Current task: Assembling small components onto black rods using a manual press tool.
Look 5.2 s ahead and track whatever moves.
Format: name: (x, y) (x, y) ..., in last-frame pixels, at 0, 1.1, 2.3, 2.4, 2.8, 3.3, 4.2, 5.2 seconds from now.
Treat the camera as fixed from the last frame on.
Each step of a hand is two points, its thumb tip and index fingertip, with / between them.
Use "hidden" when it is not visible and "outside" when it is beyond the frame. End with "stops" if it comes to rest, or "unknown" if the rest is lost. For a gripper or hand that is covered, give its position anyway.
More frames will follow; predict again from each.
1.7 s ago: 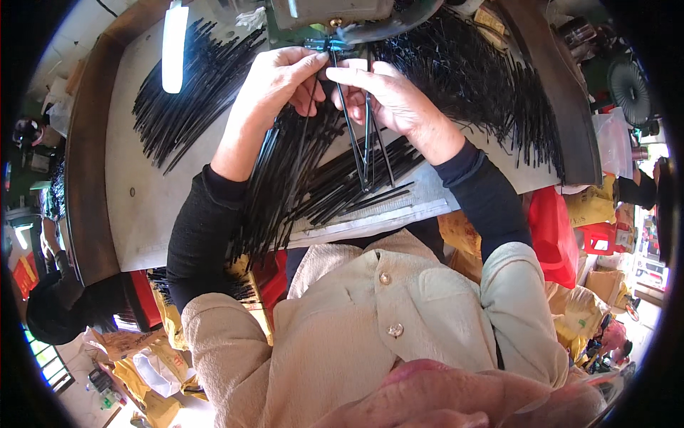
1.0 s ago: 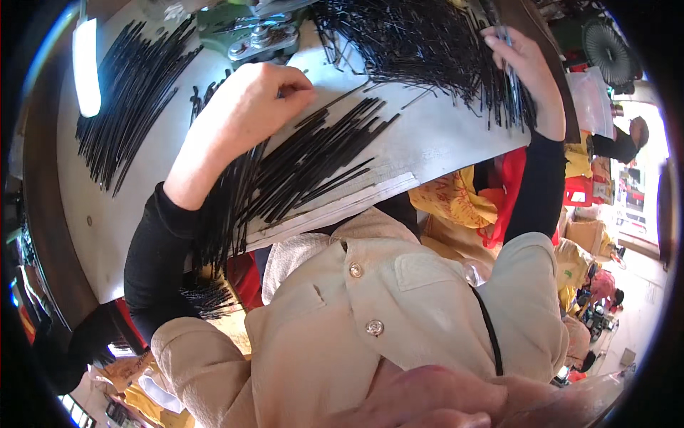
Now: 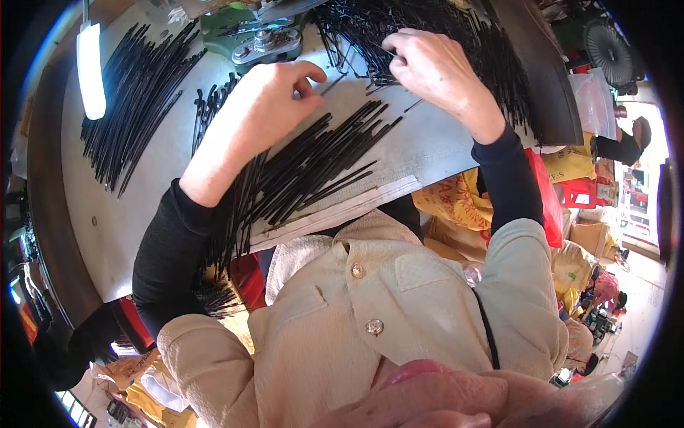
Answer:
short black channel rod: hidden (264, 78) (233, 70) (233, 67) (238, 63) (342, 57) (360, 59) (337, 95)
thin hooked wire: (391, 53) (302, 65) (278, 53) (275, 53) (305, 56) (312, 55) (324, 53) (279, 54)
long black channel rod: hidden hidden hidden hidden hidden hidden (168, 105) (216, 85)
left hand: (313, 98)/(315, 82) (278, 79)/(284, 70) (246, 62)/(251, 60) (245, 58)/(249, 57) (241, 52)/(247, 52) (266, 59)/(278, 66) (185, 89)/(180, 80) (255, 55)/(247, 43)
right hand: (399, 56)/(394, 44) (306, 54)/(309, 51) (297, 63)/(292, 65) (295, 59)/(290, 61) (290, 53)/(286, 56) (337, 13)/(320, 10) (336, 12)/(316, 14) (285, 58)/(277, 65)

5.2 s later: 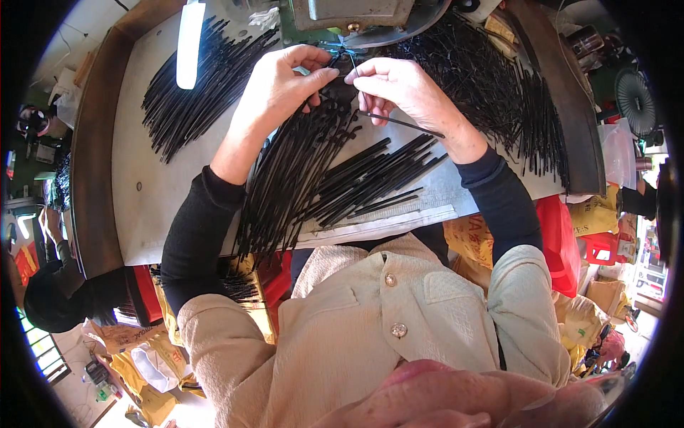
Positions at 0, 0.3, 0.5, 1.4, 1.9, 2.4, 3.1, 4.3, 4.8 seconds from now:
short black channel rod: (400, 123) (402, 123) (400, 123) (360, 72) (362, 72) (361, 75) (366, 71) (356, 51) (356, 50)
long black channel rod: (294, 91) (297, 92) (295, 95) (321, 95) (323, 93) (323, 91) (326, 95) (316, 57) (316, 57)
left hand: (335, 73)/(326, 61) (336, 75)/(326, 60) (337, 73)/(332, 72) (345, 90)/(335, 100) (344, 93)/(334, 99) (340, 90)/(332, 92) (346, 88)/(341, 100) (322, 54)/(322, 69) (323, 53)/(322, 69)
right hand: (361, 82)/(351, 86) (362, 84)/(353, 88) (361, 85)/(354, 88) (366, 94)/(356, 87) (382, 72)/(365, 73) (383, 69)/(363, 73) (385, 73)/(364, 68) (392, 51)/(380, 49) (395, 49)/(379, 46)

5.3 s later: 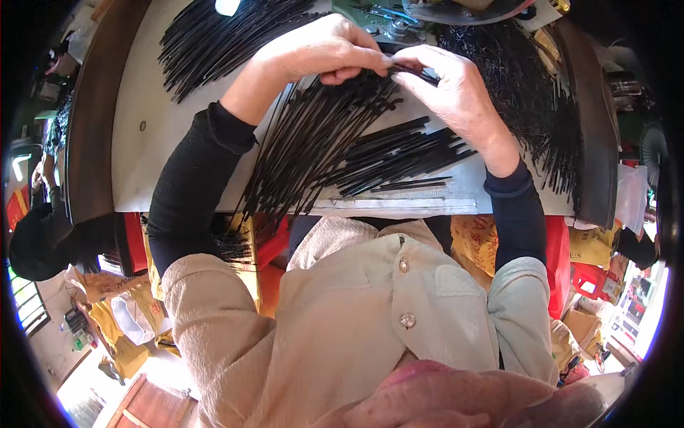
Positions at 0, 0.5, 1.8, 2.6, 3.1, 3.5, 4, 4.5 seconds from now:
short black channel rod: (415, 73) (438, 113) (423, 141) (427, 137) (417, 141) (420, 143) (432, 131) (437, 131)
long black channel rod: (379, 61) (416, 81) (411, 106) (418, 100) (412, 100) (416, 100) (411, 98) (412, 94)
thin black rod with end fitting: hidden (270, 130) (312, 77) (322, 70) (321, 74) (338, 83) (371, 105) (372, 101)
left hand: (391, 56)/(376, 64) (299, 65)/(288, 57) (373, 37)/(379, 29) (389, 25)/(391, 17) (395, 22)/(391, 22) (395, 24)/(390, 34) (399, 29)/(399, 38) (403, 27)/(394, 49)
right hand: (405, 75)/(404, 56) (409, 79)/(402, 68) (407, 93)/(393, 77) (416, 79)/(401, 65) (412, 75)/(399, 64) (415, 67)/(403, 65) (413, 59)/(401, 53) (412, 55)/(402, 55)

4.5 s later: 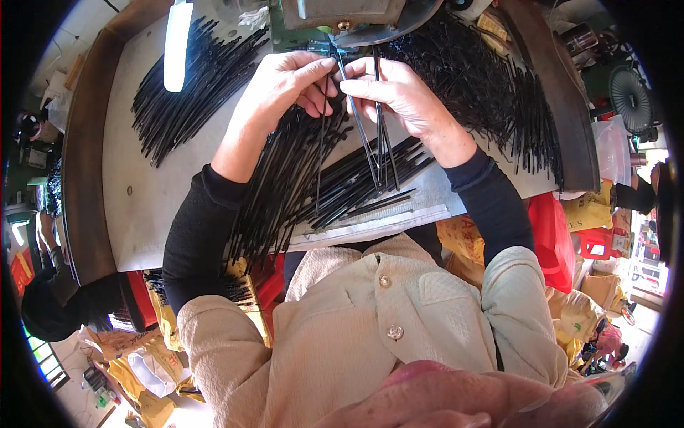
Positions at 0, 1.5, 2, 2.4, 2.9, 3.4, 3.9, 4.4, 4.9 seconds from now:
short black channel rod: (390, 150) (386, 152) (385, 157) (385, 152) (389, 152) (412, 138) (390, 144) (475, 142) hidden
long black channel rod: (359, 120) (354, 123) (352, 128) (350, 124) (352, 124) (372, 115) (381, 112) (457, 118) (525, 102)
thin black rod with end fitting: (322, 137) (315, 135) (315, 141) (312, 134) (305, 132) (331, 117) (379, 129) hidden hidden
left hand: (335, 59)/(333, 81) (330, 56)/(329, 79) (330, 64)/(333, 82) (328, 57)/(330, 77) (329, 58)/(329, 76) (333, 57)/(332, 71) (333, 66)/(330, 71) (349, 118)/(337, 107) (342, 117)/(332, 112)
right hand: (350, 83)/(343, 85) (344, 81)/(339, 86) (341, 87)/(338, 94) (342, 83)/(337, 91) (340, 80)/(338, 84) (353, 73)/(347, 82) (369, 89)/(358, 105) (447, 109)/(432, 110) (520, 89)/(521, 80)

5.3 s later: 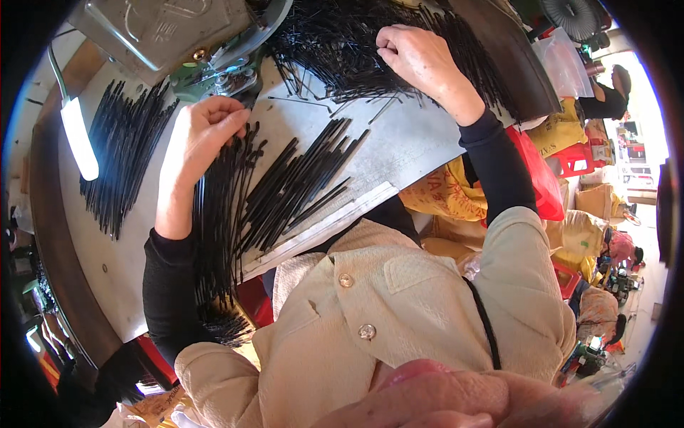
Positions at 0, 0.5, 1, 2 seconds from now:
short black channel rod: hidden hidden (274, 166) (252, 158)
left hand: (245, 115)/(241, 116) (249, 136)/(242, 124) (271, 162)/(265, 155) (256, 156)/(258, 132)
right hand: (382, 51)/(383, 45) (363, 33)/(365, 28) (347, 73)/(337, 69) (385, 111)/(377, 109)

